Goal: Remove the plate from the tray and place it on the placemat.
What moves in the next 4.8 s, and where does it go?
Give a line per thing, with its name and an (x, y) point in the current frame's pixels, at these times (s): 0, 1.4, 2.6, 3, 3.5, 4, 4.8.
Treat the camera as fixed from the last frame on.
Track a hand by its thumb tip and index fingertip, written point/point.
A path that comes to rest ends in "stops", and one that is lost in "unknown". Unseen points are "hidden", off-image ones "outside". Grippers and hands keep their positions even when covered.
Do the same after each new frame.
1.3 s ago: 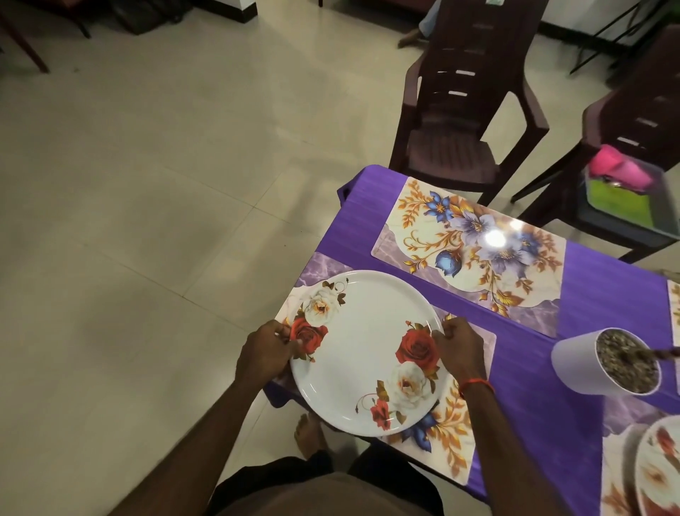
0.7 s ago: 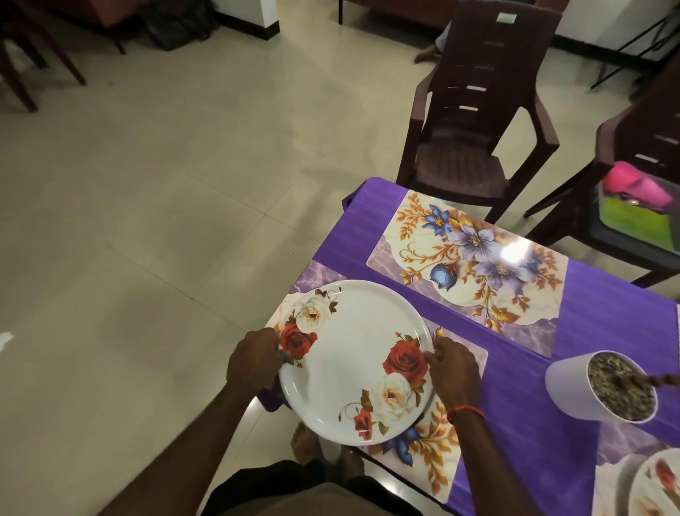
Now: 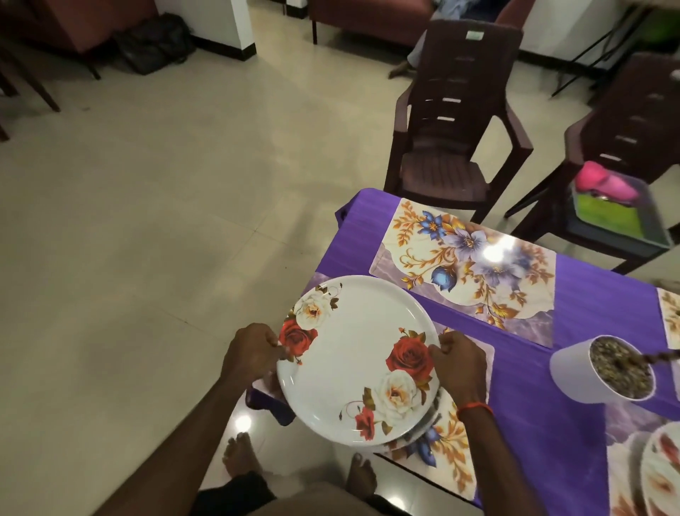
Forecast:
white plate with rose pattern: (359, 360) (234, 213) (298, 127) (342, 119) (383, 124) (427, 124) (461, 164)
left hand: (288, 354)/(274, 352) (184, 193)/(173, 193) (281, 100)/(271, 103) (335, 81)/(318, 90) (385, 87)/(378, 94) (442, 98)/(435, 101) (502, 143)/(492, 143)
right hand: (435, 347)/(438, 344) (293, 203)/(299, 218) (341, 130)/(342, 147) (386, 129)/(383, 144) (420, 140)/(413, 150) (456, 140)/(458, 142) (462, 191)/(467, 198)

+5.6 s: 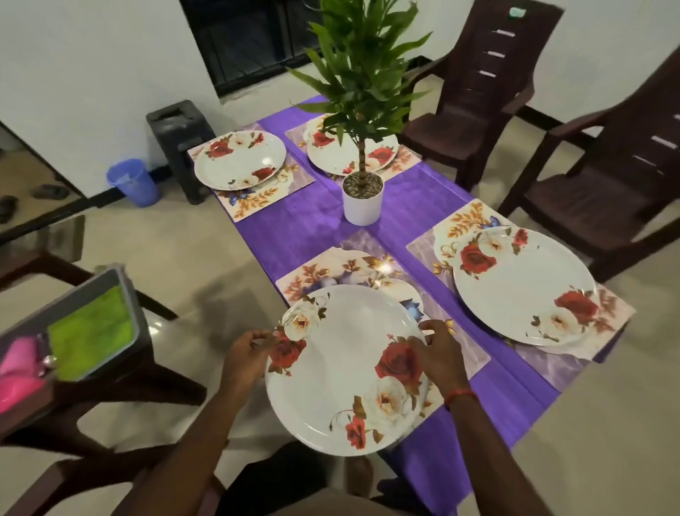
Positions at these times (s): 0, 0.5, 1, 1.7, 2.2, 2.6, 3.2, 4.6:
white plate with rose pattern: (347, 369) (356, 337) (354, 315) (358, 314) (361, 312) (361, 312) (363, 312) (355, 306)
left hand: (279, 332)/(273, 340) (305, 292)/(302, 304) (312, 283)/(307, 287) (318, 280)/(313, 281) (320, 280)/(313, 284) (320, 279)/(314, 282) (321, 279)/(318, 281) (248, 301)/(231, 274)
right hand: (410, 337)/(418, 327) (419, 332)/(431, 325) (423, 322)/(435, 318) (426, 348)/(435, 349) (431, 349)/(437, 345) (437, 349)/(436, 349) (440, 351)/(436, 351) (260, 292)/(275, 265)

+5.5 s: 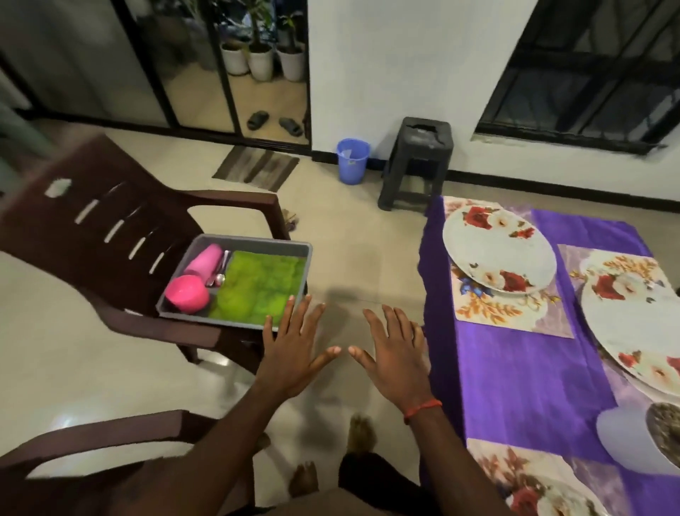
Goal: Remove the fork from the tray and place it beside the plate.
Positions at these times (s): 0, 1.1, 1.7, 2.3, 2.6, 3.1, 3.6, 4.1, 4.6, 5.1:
pink plastic tumbler: (205, 262) (205, 262) (205, 262) (205, 262) (205, 262) (203, 256) (241, 294) stops
bunch of steel forks: hidden hidden hidden hidden hidden hidden (204, 263) (205, 272) (208, 274) (190, 246)
left hand: (338, 346)/(321, 306) (260, 266)/(231, 256) (219, 250)/(193, 249) (210, 251)/(187, 259) (208, 262)/(187, 269) (211, 271)/(198, 281) (233, 288)/(225, 291) (231, 289)/(227, 292) (230, 287)/(228, 291) (200, 257)/(199, 262)
right hand: (352, 344)/(368, 310) (271, 272)/(266, 247) (226, 253)/(220, 234) (216, 254)/(207, 243) (211, 266)/(193, 254) (213, 265)/(188, 253) (223, 285)/(221, 280) (218, 273)/(215, 272) (221, 271)/(213, 270) (196, 254)/(192, 254)

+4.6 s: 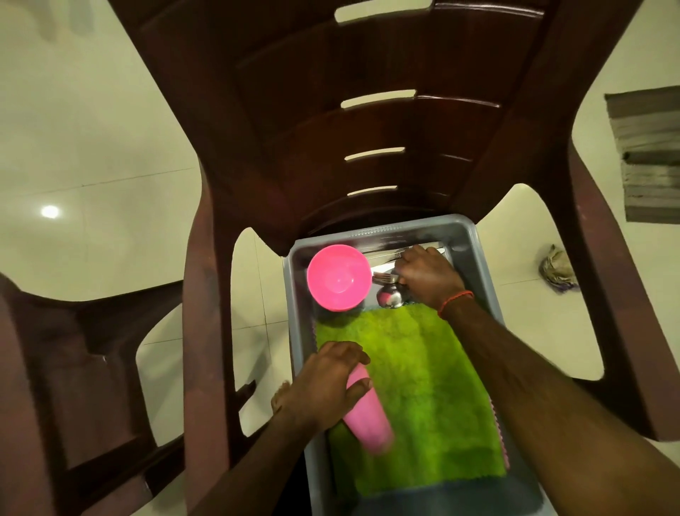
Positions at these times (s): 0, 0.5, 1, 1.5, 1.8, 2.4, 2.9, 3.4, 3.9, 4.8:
bunch of steel forks: (395, 279) (415, 292) (517, 486) hidden hidden hidden hidden hidden hidden hidden
left hand: (372, 379)/(369, 356) (393, 347)/(386, 325) (484, 435)/(480, 412) outside unknown
right hand: (413, 290)/(408, 276) (406, 299)/(402, 293) (479, 472)/(452, 495) unknown

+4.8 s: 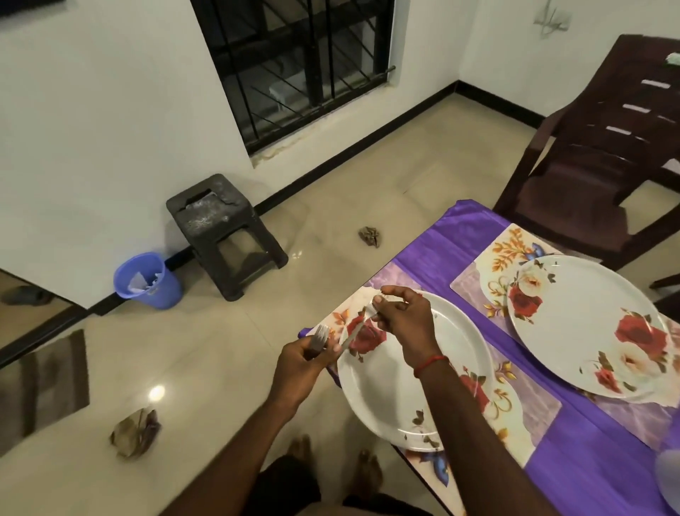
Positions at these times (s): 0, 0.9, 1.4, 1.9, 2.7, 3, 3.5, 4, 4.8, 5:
bunch of steel forks: (313, 349) (318, 308) (320, 300) (303, 297) (280, 246) (260, 213) (271, 185) (327, 139) (417, 106) (443, 95)
steel fork: (356, 332) (354, 312) (348, 319) (342, 313) (350, 302) (350, 302) (350, 302) hidden hidden hidden
steel fork: hidden hidden hidden hidden (289, 248) (272, 210) (291, 182) (342, 137) (429, 106) (457, 89)
left hand: (341, 344)/(337, 345) (338, 322)/(327, 316) (337, 313)/(324, 310) (318, 274)/(330, 284) (296, 231)/(304, 238) (274, 197)/(280, 206) (290, 168)/(288, 183) (346, 130)/(348, 140) (428, 110)/(426, 113) (447, 103)/(445, 101)
right hand: (375, 300)/(381, 293) (358, 290)/(368, 285) (355, 293)/(365, 288) (347, 288)/(362, 276) (305, 220)/(305, 223) (289, 182)/(289, 186) (307, 155)/(315, 155) (364, 116)/(370, 118) (457, 93)/(459, 94) (477, 80)/(482, 81)

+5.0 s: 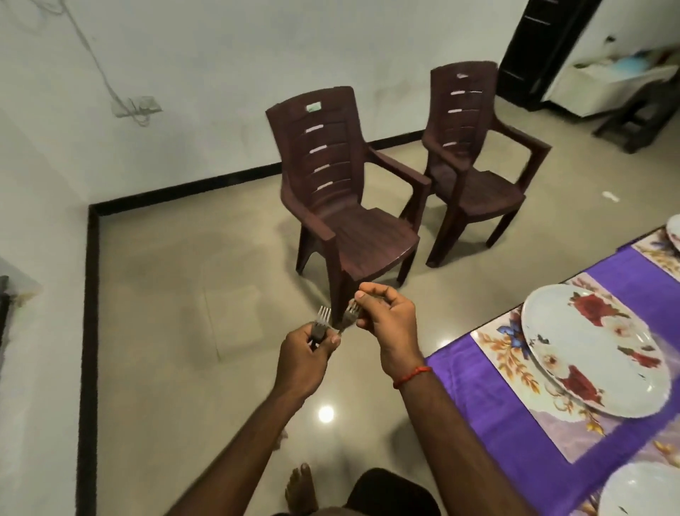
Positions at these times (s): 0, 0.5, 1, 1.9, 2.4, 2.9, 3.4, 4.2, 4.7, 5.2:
bunch of steel forks: (317, 335) (371, 277) (395, 226) (457, 207) (526, 214) (572, 232) (626, 250) (618, 284) (620, 290) (643, 279)
steel fork: (345, 323) (395, 266) (422, 223) (476, 210) (548, 222) (597, 245) (649, 266) (623, 301) (618, 303) (623, 299)
left hand: (336, 337)/(336, 342) (381, 280)/(381, 281) (408, 233)/(406, 233) (462, 217)/(458, 215) (527, 228)/(525, 221) (576, 244)/(571, 242) (628, 262)/(621, 261) (604, 286)/(610, 283) (605, 293)/(613, 289) (647, 285)/(640, 287)
right hand: (360, 296)/(361, 290) (412, 252)/(416, 251) (438, 209)/(438, 209) (497, 204)/(489, 203) (573, 220)/(566, 218) (621, 246)/(617, 245) (672, 273)/outside (632, 302)/(646, 318) (643, 308)/(662, 329) (647, 306)/(669, 324)

